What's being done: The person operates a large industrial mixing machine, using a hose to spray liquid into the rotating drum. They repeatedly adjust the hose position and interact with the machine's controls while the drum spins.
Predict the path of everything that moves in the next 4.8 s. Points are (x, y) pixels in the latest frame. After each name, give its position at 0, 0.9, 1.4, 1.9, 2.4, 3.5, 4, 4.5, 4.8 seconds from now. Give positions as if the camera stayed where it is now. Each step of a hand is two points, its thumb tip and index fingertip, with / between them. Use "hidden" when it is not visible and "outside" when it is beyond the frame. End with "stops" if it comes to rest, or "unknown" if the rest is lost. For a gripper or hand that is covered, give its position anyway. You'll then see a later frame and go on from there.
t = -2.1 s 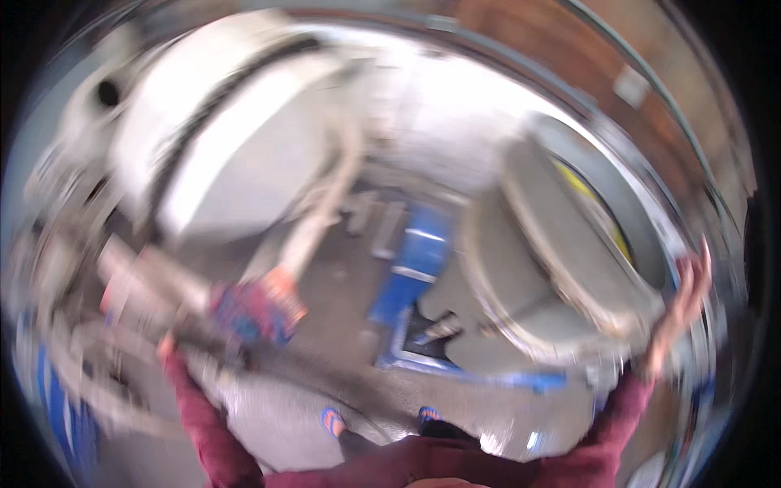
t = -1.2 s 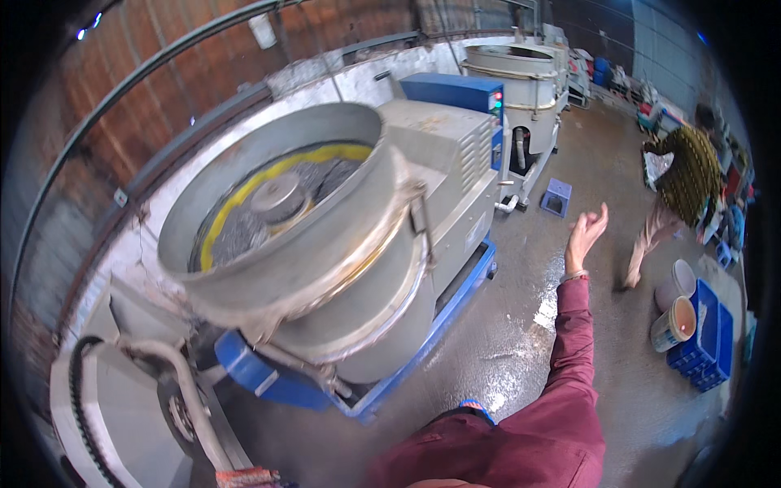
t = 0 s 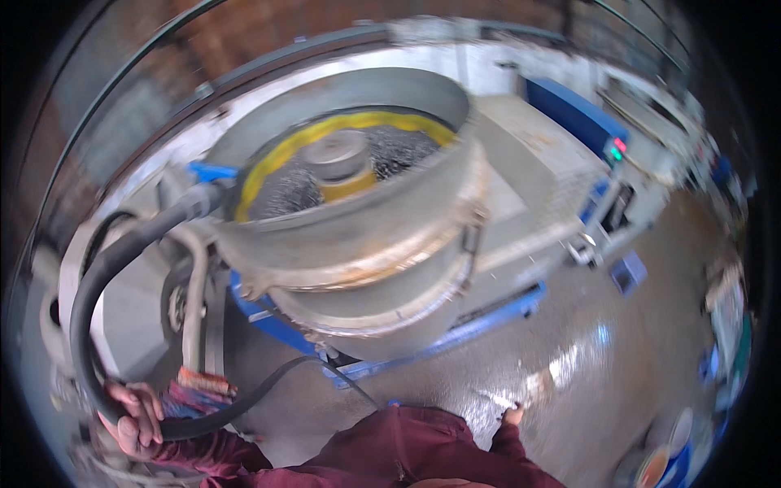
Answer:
dark grey hose with blue valve: (83, 335) (90, 324) (136, 276) (254, 209) (255, 243) hidden hidden hidden hidden
left hand: (121, 422)/(123, 394) (175, 441)/(167, 420) (218, 376)/(218, 361) (293, 235)/(288, 244) (287, 282)/(287, 281) (249, 253)/(246, 255) (250, 248)/(246, 249) (249, 244)/(251, 245) (259, 239)/(265, 241)
right hand: (510, 410)/(517, 402) (588, 152)/(597, 136) (546, 128)/(548, 110) unknown

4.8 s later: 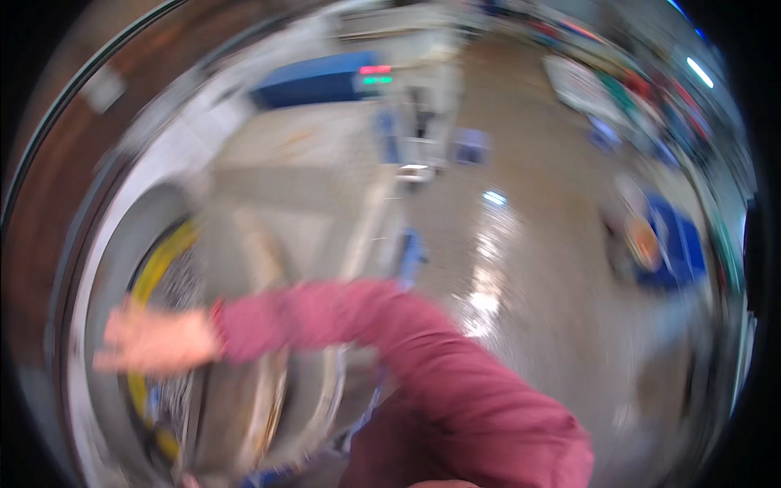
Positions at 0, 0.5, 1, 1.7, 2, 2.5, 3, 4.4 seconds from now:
dark grey hose with blue valve: hidden (249, 449) (273, 454) (186, 483) outside hidden outside (156, 420)
left hand: (185, 470)/(190, 464) outside unknown
right hand: (149, 377)/(108, 363) (146, 443)/(138, 431) (143, 435)/(141, 419) (106, 433)/(99, 411) (137, 412)/(129, 385) (158, 440)/(157, 443) (135, 403)/(94, 422) (46, 291)/(47, 276)

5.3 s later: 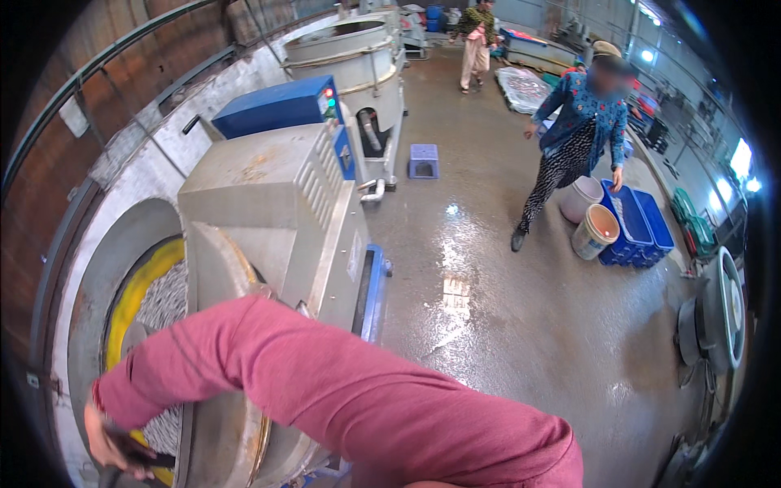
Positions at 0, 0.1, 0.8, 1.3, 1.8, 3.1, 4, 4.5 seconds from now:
dark grey hose with blue valve: (128, 454) (127, 459) (126, 427) (138, 478) outside hidden (105, 416) hidden
right hand: (127, 451)/(134, 457) (118, 439)/(114, 438) (48, 304)/(40, 309) (121, 336)/(113, 338) unknown

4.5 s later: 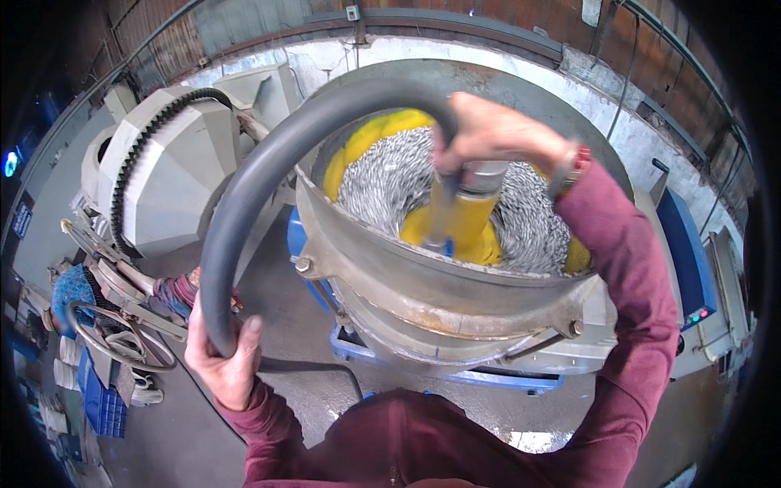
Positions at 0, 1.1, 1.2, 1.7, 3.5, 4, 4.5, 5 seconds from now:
dark grey hose with blue valve: (269, 159) (460, 78) (452, 84) (257, 138) (273, 276) (488, 153) (374, 204) (430, 272)
left hand: (258, 319)/(208, 283) (363, 256)/(330, 192) (354, 258)/(325, 200) (278, 306)/(245, 274) (330, 359)/(239, 327) (433, 318)/(395, 255) (363, 368)/(299, 306) (408, 383)/(390, 319)
right hand: (448, 159)/(448, 150) (575, 120)/(575, 108) (557, 155)/(556, 149) (406, 109)/(410, 101) (424, 28)/(422, 26) (599, 109)/(601, 104) (533, 142)/(498, 108) (402, 224)/(444, 160)

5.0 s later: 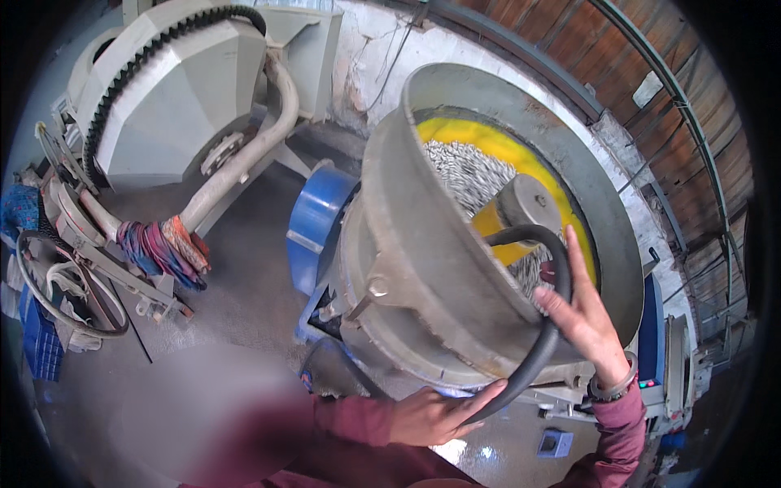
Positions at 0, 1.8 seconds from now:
dark grey hose with blue valve: (545, 342) (487, 430)
left hand: (479, 426)/(500, 378) (323, 296)/(326, 298)
right hand: (539, 294)/(568, 234) (569, 291)/(582, 249)

